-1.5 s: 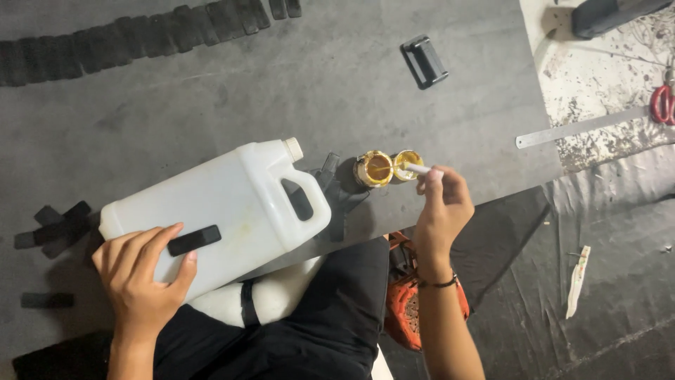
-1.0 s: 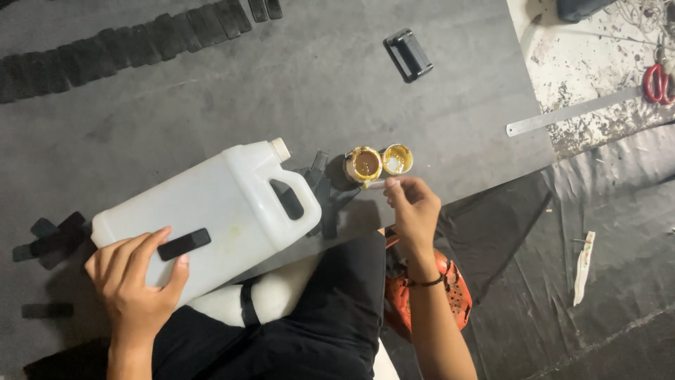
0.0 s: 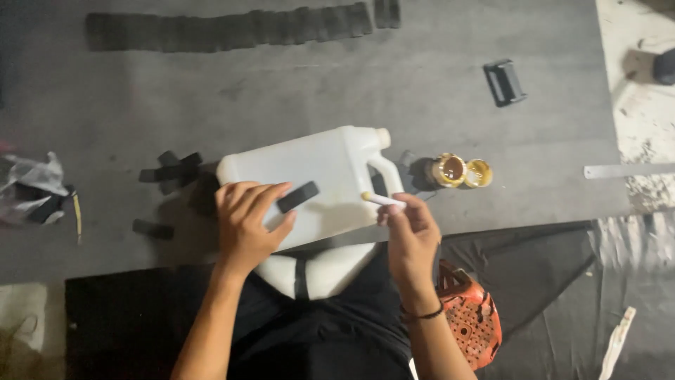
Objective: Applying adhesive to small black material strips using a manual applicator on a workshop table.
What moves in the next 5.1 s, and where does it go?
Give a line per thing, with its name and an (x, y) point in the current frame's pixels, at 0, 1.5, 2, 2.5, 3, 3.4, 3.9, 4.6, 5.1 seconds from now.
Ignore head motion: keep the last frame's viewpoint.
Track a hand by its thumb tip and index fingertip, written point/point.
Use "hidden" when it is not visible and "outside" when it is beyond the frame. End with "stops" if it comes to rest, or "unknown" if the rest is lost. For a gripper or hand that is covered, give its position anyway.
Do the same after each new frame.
white glue applicator stick: (382, 201) (300, 202) (282, 215) (316, 199) (296, 211) (295, 212) (316, 190) (317, 195) (311, 209)
left hand: (295, 210)/(290, 186) (273, 210)/(281, 185) (268, 212)/(280, 186) (274, 211)/(282, 187) stops
right hand: (393, 208)/(396, 195) (307, 208)/(303, 202) (291, 220)/(283, 214) (327, 205)/(323, 200) (305, 219)/(299, 212) (304, 218)/(297, 213) (324, 194)/(318, 189) (327, 201)/(319, 196) (320, 216)/(311, 212)

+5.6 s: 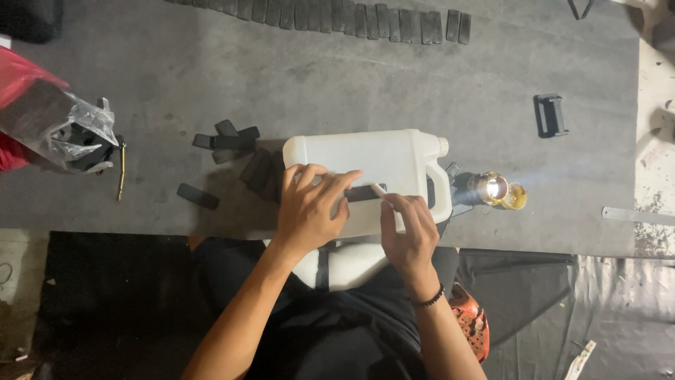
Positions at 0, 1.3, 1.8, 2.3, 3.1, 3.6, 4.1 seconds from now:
white glue applicator stick: (380, 192) (410, 215) (421, 218) (433, 222) (479, 232) (568, 205) (591, 188)
small black strip: (366, 192) (371, 190) (373, 194) (392, 198) (511, 115) (492, 44) (494, 32)
left hand: (342, 199)/(363, 174) (345, 195)/(358, 176) (350, 204)/(361, 183) (368, 204)/(381, 190) (486, 126)/(498, 123) (484, 61)/(487, 54) (486, 50)/(485, 44)
right hand: (388, 201)/(384, 194) (422, 224)/(424, 218) (433, 228)/(433, 222) (443, 231)/(443, 225) (487, 239)/(490, 235) (573, 216)/(580, 214) (599, 197)/(597, 195)

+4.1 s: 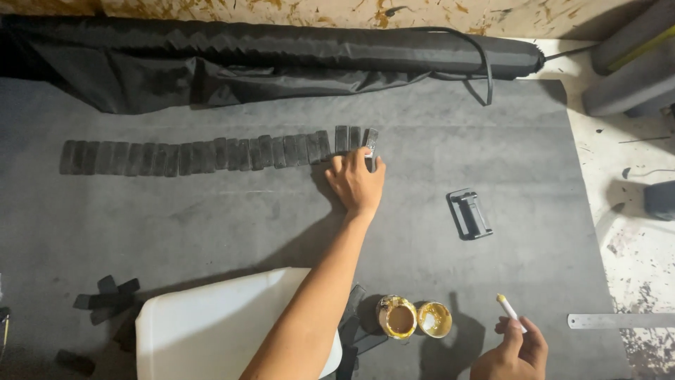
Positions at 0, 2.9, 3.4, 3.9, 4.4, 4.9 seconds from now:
white glue applicator stick: (509, 310) hidden hidden (508, 287) (349, 364) outside
left hand: (374, 158)/(368, 155) (367, 157)/(374, 148) (368, 156)/(373, 147) (372, 167)/(375, 176) outside (68, 351)/(67, 341)

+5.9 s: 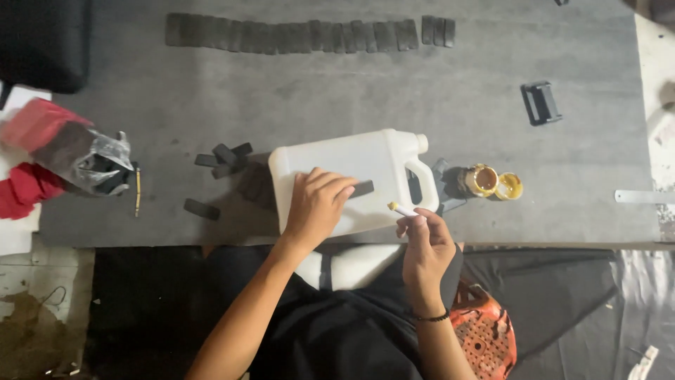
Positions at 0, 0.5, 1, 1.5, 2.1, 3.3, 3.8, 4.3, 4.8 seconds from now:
white glue applicator stick: (404, 211) (473, 211) (523, 197) (514, 190) (499, 182) (569, 182) (551, 184) (659, 181) (485, 182)
small black strip: (356, 190) (365, 187) (371, 187) (370, 187) (371, 186) (373, 186) (373, 187) (370, 187) (367, 187)
left hand: (353, 190)/(359, 184) (359, 198)/(359, 185) (365, 197)/(363, 183) (361, 196)/(362, 182) (357, 195)/(361, 183) (356, 193)/(361, 180) (355, 193)/(359, 179) (351, 192)/(355, 180) (335, 180)/(340, 170)
right hand: (420, 217)/(417, 210) (479, 220)/(486, 214) (526, 201)/(530, 197) (518, 194)/(524, 189) (507, 180)/(512, 183) (587, 193)/(583, 186) (561, 194)/(562, 185) (674, 197)/outside (504, 190)/(494, 188)

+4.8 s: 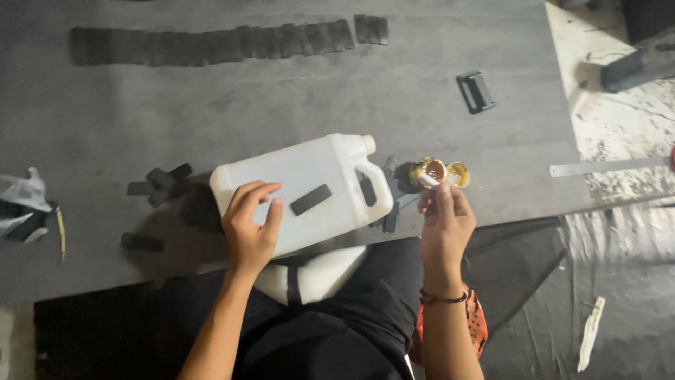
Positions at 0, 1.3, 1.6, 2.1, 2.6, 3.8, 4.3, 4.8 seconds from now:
white glue applicator stick: (427, 179) (318, 203) (307, 211) (320, 197) (311, 199) (327, 191) (324, 191) (312, 208)
left hand: (277, 197)/(280, 187) (292, 208)/(285, 208) (292, 208)/(284, 209) (290, 210)/(282, 208) (291, 209)/(281, 210) (290, 210)/(287, 207) stops
right hand: (444, 186)/(436, 184) (327, 211)/(322, 207) (316, 218)/(309, 214) (329, 205)/(323, 203) (319, 208)/(314, 203) (336, 195)/(330, 192) (333, 198)/(327, 195) (321, 216)/(315, 213)

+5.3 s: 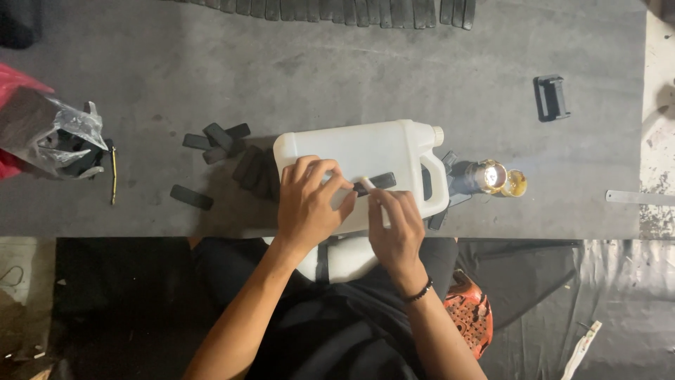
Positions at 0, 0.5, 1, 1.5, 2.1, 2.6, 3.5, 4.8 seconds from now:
white glue applicator stick: (369, 186) (380, 197) (393, 191) (395, 177) (407, 200) (425, 188) (404, 209) (433, 178)
left hand: (358, 191)/(346, 190) (355, 193)/(347, 191) (354, 193)/(346, 191) (355, 193)/(347, 191) (353, 192)/(348, 189) (358, 195)/(349, 196) (363, 161)/(385, 146) (335, 186)/(348, 174)
right hand: (374, 194)/(369, 188) (386, 205)/(381, 203) (401, 200)/(397, 196) (404, 186)/(400, 180) (422, 208)/(419, 201) (435, 201)/(430, 191) (417, 217)/(411, 209) (443, 187)/(436, 180)

